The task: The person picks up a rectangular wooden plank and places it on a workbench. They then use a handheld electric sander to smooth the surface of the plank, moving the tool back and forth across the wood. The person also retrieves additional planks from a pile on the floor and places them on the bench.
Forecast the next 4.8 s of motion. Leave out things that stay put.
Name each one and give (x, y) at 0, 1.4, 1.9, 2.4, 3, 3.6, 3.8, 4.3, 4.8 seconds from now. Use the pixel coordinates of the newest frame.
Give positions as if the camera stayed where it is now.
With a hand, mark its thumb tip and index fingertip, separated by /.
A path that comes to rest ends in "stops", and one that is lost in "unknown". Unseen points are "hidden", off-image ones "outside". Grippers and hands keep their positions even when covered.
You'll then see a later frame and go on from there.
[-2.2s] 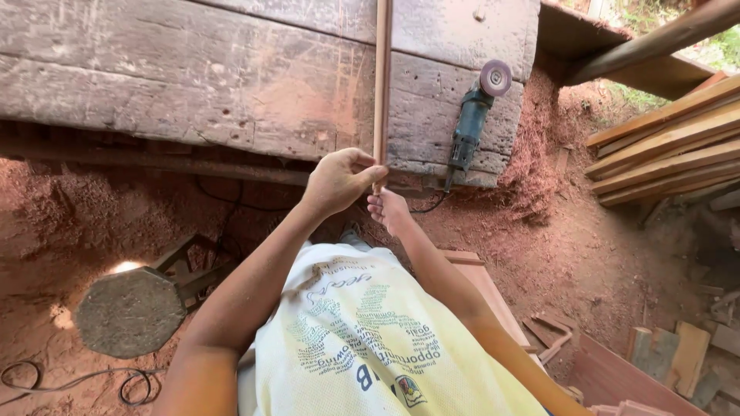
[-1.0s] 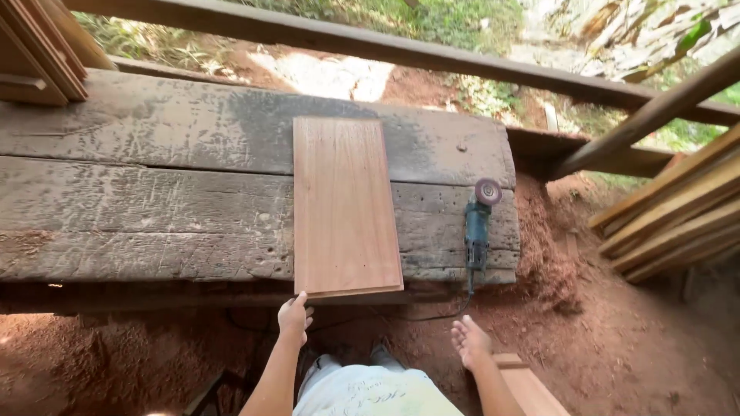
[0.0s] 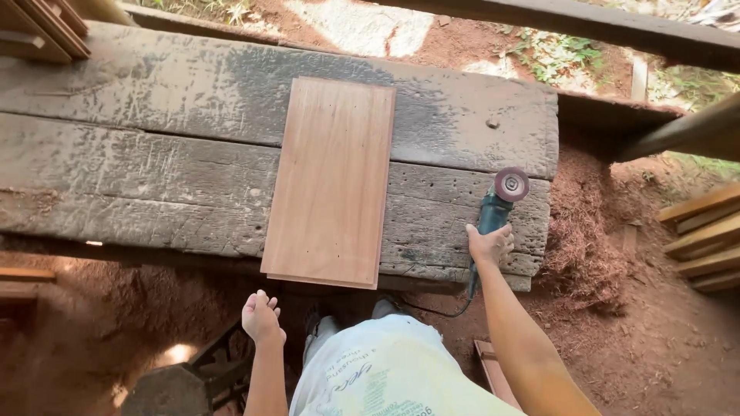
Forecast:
blue corded electric sander: (494, 216) (480, 219) (475, 234) (471, 306) (418, 295) (351, 290) (317, 289) (309, 284) (354, 296)
left hand: (260, 291)/(262, 293) (440, 319)/(450, 305) (386, 311)/(379, 285) (266, 333)/(262, 331) (259, 365)/(251, 365) (245, 353)/(240, 350) (237, 357)/(231, 355) (275, 311)/(276, 303) (243, 362)/(237, 363)
right hand: (469, 225)/(513, 224) (518, 227)/(459, 190) (484, 229)/(470, 205) (457, 306)/(476, 287) (402, 298)/(430, 279) (337, 302)/(366, 272) (306, 303)/(333, 269) (296, 296)/(324, 266) (338, 305)/(369, 280)

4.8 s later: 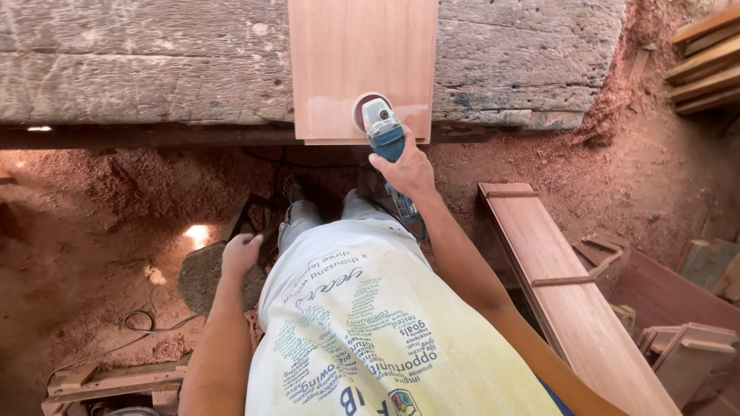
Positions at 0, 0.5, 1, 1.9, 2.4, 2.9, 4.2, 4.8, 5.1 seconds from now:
blue corded electric sander: (388, 146) (424, 150) (469, 156) (410, 143) (372, 131) (351, 132) (423, 117) (450, 127) (427, 130)
left hand: (261, 233)/(253, 234) (263, 214)/(254, 214) (269, 222)/(258, 221) (267, 230)/(258, 230) (260, 240)/(252, 240) (259, 239)/(252, 240) (266, 231)/(258, 231) stops
right hand: (372, 159)/(400, 125) (409, 161)/(438, 129) (451, 160)/(473, 145) (394, 155)/(425, 123) (359, 149)/(387, 110) (338, 148)/(363, 106) (407, 124)/(436, 99) (436, 132)/(455, 120) (411, 137)/(439, 114)

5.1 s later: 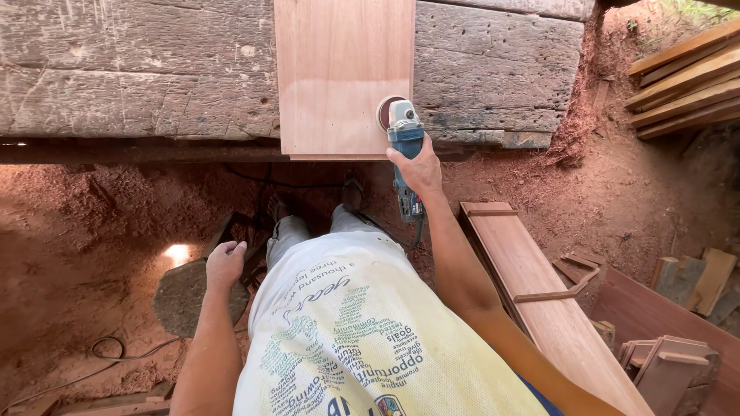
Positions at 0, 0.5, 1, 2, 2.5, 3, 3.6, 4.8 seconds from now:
blue corded electric sander: (406, 146) (360, 139) (339, 132) (411, 165) (365, 158) (400, 150) (414, 103) (360, 83)
left hand: (244, 242)/(235, 243) (239, 250)/(231, 251) (233, 254)/(226, 255) (243, 243)/(235, 244) (242, 246)/(233, 246) (246, 240)/(237, 242) (252, 243)/(244, 246) (252, 239)/(246, 244)
right hand: (390, 151)/(417, 132) (344, 152)/(372, 128) (325, 146)/(354, 114) (396, 172)/(425, 150) (352, 173)/(380, 140) (385, 162)/(414, 134) (399, 109)/(421, 91) (343, 94)/(364, 75)

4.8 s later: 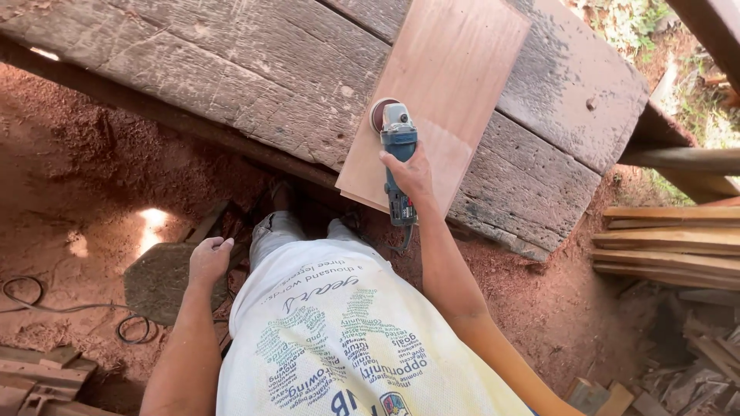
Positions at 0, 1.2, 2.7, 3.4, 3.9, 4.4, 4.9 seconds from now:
blue corded electric sander: (399, 149) (481, 169) (412, 174) (409, 170) (458, 186) (480, 203) (438, 208)
left hand: (230, 238)/(220, 238) (251, 233)/(240, 232) (247, 238)/(236, 237) (250, 241)/(240, 239) (257, 236)/(246, 233) (250, 234)/(238, 231) (243, 227)/(232, 224)
right hand: (382, 154)/(403, 142) (469, 165)/(483, 163) (397, 176)/(419, 164) (393, 170)/(414, 161) (444, 181)/(466, 177) (469, 194)/(484, 195) (426, 205)/(448, 197)

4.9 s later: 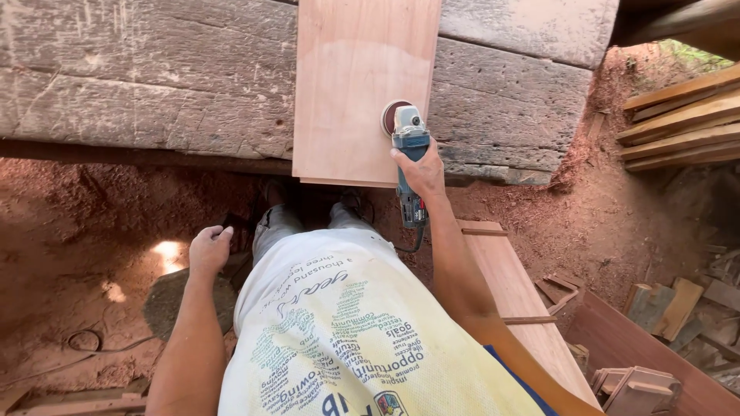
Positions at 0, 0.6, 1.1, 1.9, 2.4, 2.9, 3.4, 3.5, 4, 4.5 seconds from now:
blue corded electric sander: (410, 151) (350, 145) (274, 73) (495, 106) (443, 109) (423, 76) (414, 64) (402, 60) (359, 55) (327, 32)
left hand: (230, 228)/(220, 228) (226, 231)/(216, 232) (309, 231)/(305, 207) outside/(0, 204) outside unknown
right hand: (395, 152)/(420, 137) (332, 157)/(361, 126) (268, 85)/(259, 53) (486, 98)/(497, 89) (427, 106)/(453, 95) (409, 73)/(438, 67) (396, 60)/(428, 54) (385, 56)/(415, 49) (341, 54)/(370, 41) (309, 33)/(342, 18)

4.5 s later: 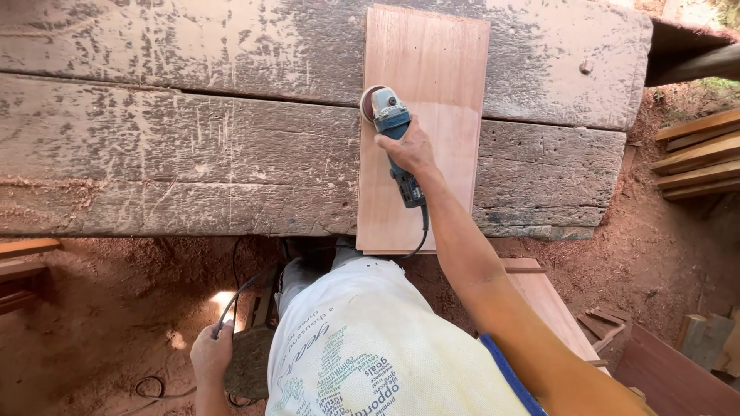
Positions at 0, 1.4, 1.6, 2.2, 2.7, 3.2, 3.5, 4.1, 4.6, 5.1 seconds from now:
blue corded electric sander: (394, 133) (513, 144) (484, 153) (438, 157) (400, 163) (438, 160) (475, 162) (502, 170) (485, 176) (445, 181)
left hand: (228, 320)/(220, 325) (157, 300)/(152, 302) (206, 263)/(203, 270) (220, 274)/(219, 267) (218, 278)/(218, 271) (216, 278)/(217, 272) (222, 272)/(221, 266) (226, 270)/(226, 264) (227, 272)/(227, 265) (231, 276)/(232, 267)
right hand: (379, 139)/(406, 116) (499, 143)/(518, 135) (470, 149)/(494, 139) (423, 162)/(446, 143) (385, 171)/(409, 144) (422, 163)/(447, 143) (457, 163)/(483, 151) (487, 167)/(507, 159) (469, 175)/(493, 166) (429, 185)/(455, 168)

